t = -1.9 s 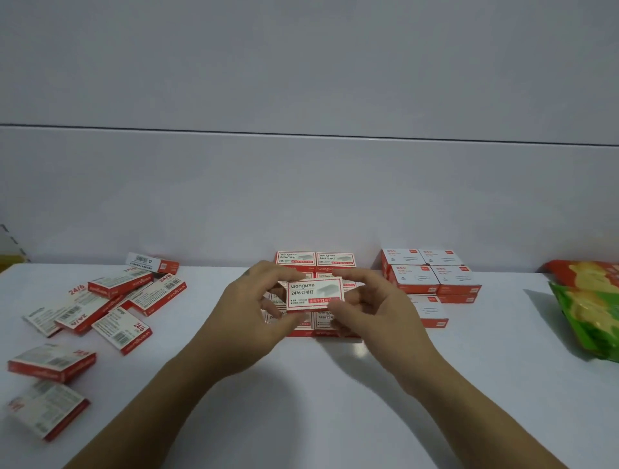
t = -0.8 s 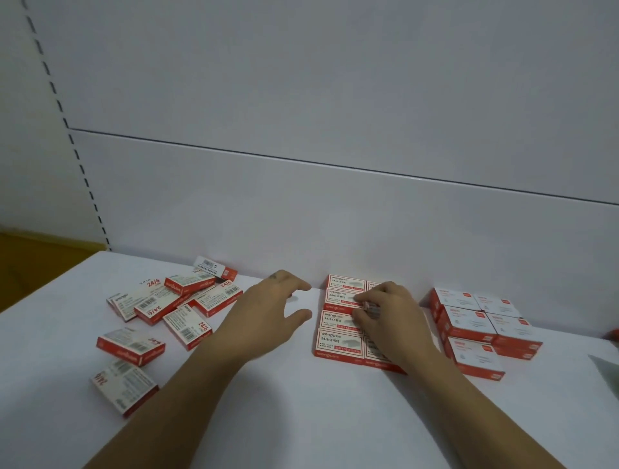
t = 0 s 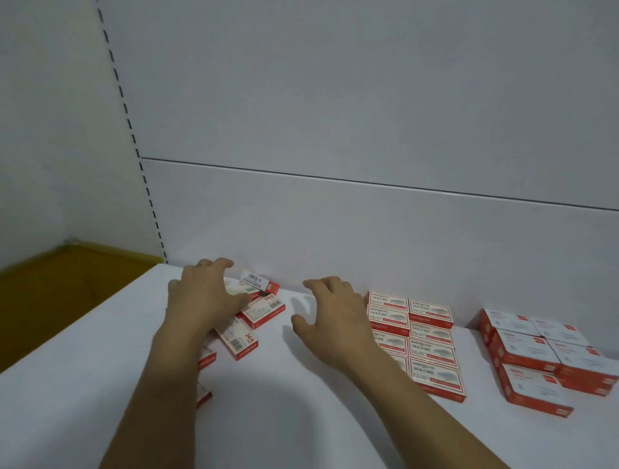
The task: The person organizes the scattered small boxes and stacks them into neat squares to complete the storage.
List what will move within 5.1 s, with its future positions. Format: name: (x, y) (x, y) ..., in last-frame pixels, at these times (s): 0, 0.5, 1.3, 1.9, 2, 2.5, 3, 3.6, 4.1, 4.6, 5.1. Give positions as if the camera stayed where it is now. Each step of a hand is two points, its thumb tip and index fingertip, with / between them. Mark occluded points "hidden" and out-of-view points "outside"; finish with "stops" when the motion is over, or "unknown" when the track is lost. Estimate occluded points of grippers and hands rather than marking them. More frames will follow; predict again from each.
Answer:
small red and white staple box: (242, 291) (241, 290) (331, 268) (390, 303) (397, 317) (409, 349) (428, 352) (425, 337) (411, 338) (442, 319) (432, 326)
left hand: (255, 290)/(233, 257) (248, 298)/(237, 279) (331, 289)/(326, 254) (385, 331)/(390, 287) (399, 347)/(405, 302) (426, 380)/(412, 330) (435, 375)/(427, 317) (406, 336)/(412, 316) (400, 351)/(401, 312) (392, 340)/(380, 307) (388, 341)/(374, 308)
right hand: (292, 309)/(303, 273) (297, 311)/(306, 280) (359, 265)/(347, 260) (369, 320)/(387, 293) (384, 331)/(390, 310) (425, 340)/(410, 335) (429, 360)/(418, 317) (442, 333)/(437, 310) (418, 358)/(431, 327) (446, 325)/(449, 311) (436, 328)/(437, 323)

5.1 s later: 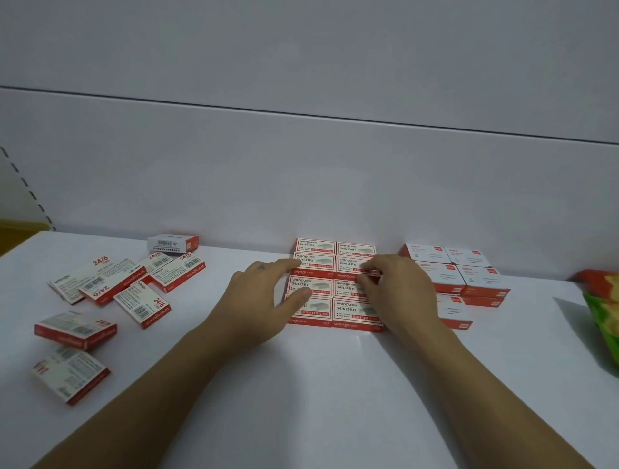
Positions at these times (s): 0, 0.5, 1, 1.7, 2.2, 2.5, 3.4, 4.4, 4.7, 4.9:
small red and white staple box: (71, 374) (71, 374) (71, 374) (125, 324) (253, 273) (254, 276) (242, 263) (254, 271) (251, 269) (261, 277)
left hand: (311, 286)/(299, 255) (298, 287)/(293, 249) (88, 328)/(83, 271) (65, 341)/(72, 276) (242, 286)/(249, 236) (239, 283)/(249, 244) (211, 239)/(239, 256) (254, 292)/(245, 243) (251, 284)/(251, 248) (259, 291)/(261, 251)
right hand: (360, 267)/(363, 262) (327, 279)/(336, 244) (137, 331)/(152, 289) (132, 339)/(124, 294) (263, 291)/(264, 252) (266, 293)/(267, 254) (276, 256)/(266, 256) (270, 270)/(271, 266) (263, 294)/(273, 253) (276, 295)/(275, 254)

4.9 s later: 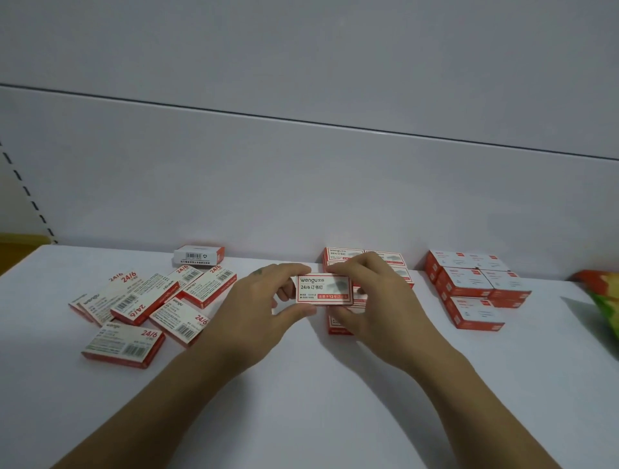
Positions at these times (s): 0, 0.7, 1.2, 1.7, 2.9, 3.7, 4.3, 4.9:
small red and white staple box: (323, 289) (351, 291) (348, 290) (346, 296) stops
small red and white staple box: (145, 298) (145, 298) (145, 298) (145, 298) (193, 286) (268, 283) (289, 290) (296, 292)
left hand: (314, 303)/(312, 263) (315, 311)/(315, 264) (315, 313)/(318, 274) (298, 302)/(298, 267) (209, 286)/(201, 253) (266, 304)/(263, 272) (292, 299)/(274, 275) (305, 314)/(302, 272)
right hand: (329, 306)/(325, 265) (356, 302)/(352, 271) (353, 293)/(347, 272) (326, 292)/(333, 264) (240, 318)/(240, 275) (294, 290)/(283, 264) (320, 285)/(311, 271) (288, 311)/(302, 256)

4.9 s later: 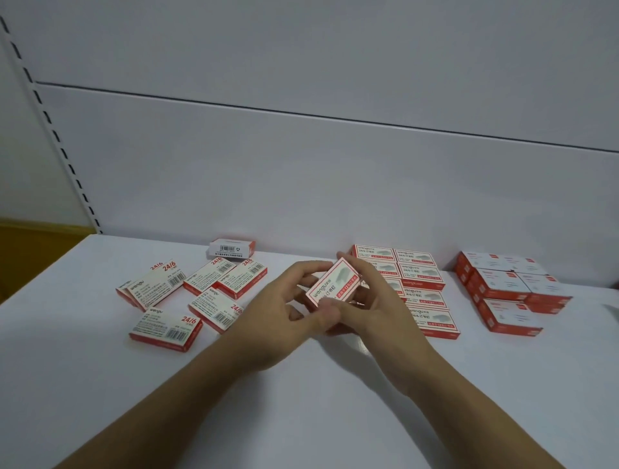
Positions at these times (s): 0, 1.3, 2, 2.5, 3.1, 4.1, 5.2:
small red and white staple box: (334, 284) (413, 284) (428, 293) stops
small red and white staple box: (241, 278) (241, 278) (241, 278) (241, 278) (241, 278) (306, 287) (322, 277)
left hand: (339, 307)/(337, 266) (331, 319)/(332, 271) (340, 332)/(344, 291) (339, 327)/(340, 289) (252, 286)/(236, 254) (302, 300)/(299, 262) (311, 298)/(307, 258)
right hand: (321, 304)/(335, 251) (404, 294)/(402, 256) (427, 301)/(416, 270) (406, 294)/(406, 262) (295, 338)/(291, 291) (323, 307)/(324, 268) (324, 288)/(342, 243)

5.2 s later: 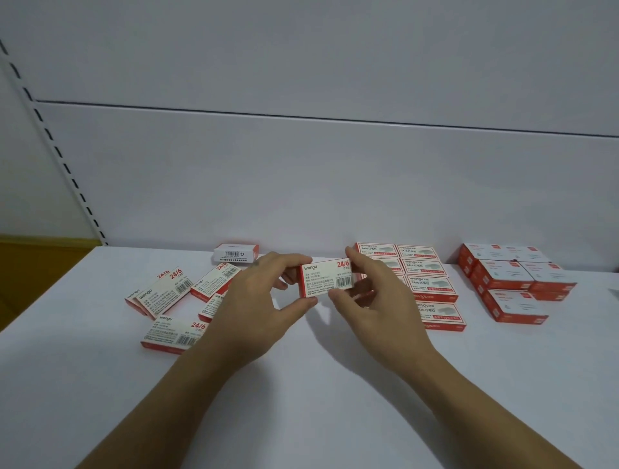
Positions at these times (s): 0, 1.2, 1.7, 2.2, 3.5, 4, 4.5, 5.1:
small red and white staple box: (326, 277) (339, 277) (349, 290) (389, 296) (389, 305) (392, 308) stops
small red and white staple box: (213, 308) (213, 308) (213, 308) (213, 308) (213, 308) (213, 308) (213, 308) (248, 326)
left hand: (316, 298)/(311, 259) (337, 291)/(338, 262) (328, 299)/(328, 267) (346, 315)/(334, 265) (332, 319)/(334, 285) (310, 317)/(306, 271) (245, 323)/(243, 289) (262, 334)/(266, 299)
right hand: (329, 287)/(344, 242) (326, 290)/(328, 259) (354, 310)/(349, 269) (384, 308)/(375, 272) (386, 310)/(384, 293) (329, 317)/(332, 273) (294, 351)/(287, 304) (307, 333)/(301, 292)

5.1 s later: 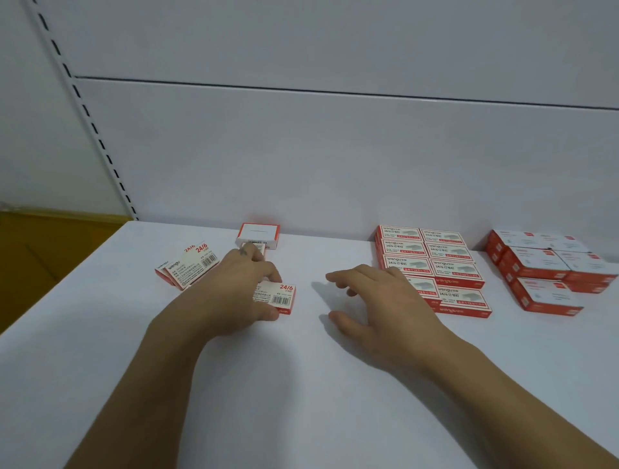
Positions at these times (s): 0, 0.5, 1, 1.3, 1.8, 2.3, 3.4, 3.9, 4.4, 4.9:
small red and white staple box: (272, 296) (325, 272) (345, 252) (355, 257) (359, 261) (358, 270) (455, 287) (483, 300) (476, 305) (471, 309)
left hand: (283, 309)/(287, 276) (347, 296)/(340, 253) (333, 279)/(320, 244) (352, 289)/(337, 259) (350, 282)/(349, 246) (335, 254)/(334, 246) (384, 319)/(386, 265) (391, 324)/(391, 284) (375, 312)/(372, 286) (216, 311)/(215, 275)
right hand: (327, 309)/(323, 269) (338, 277)/(334, 271) (356, 260)/(359, 242) (333, 271)/(343, 252) (373, 259)/(343, 253) (346, 297)/(350, 253) (461, 300)/(459, 258) (483, 306)/(484, 287) (451, 304)/(464, 267) (263, 297)/(263, 259)

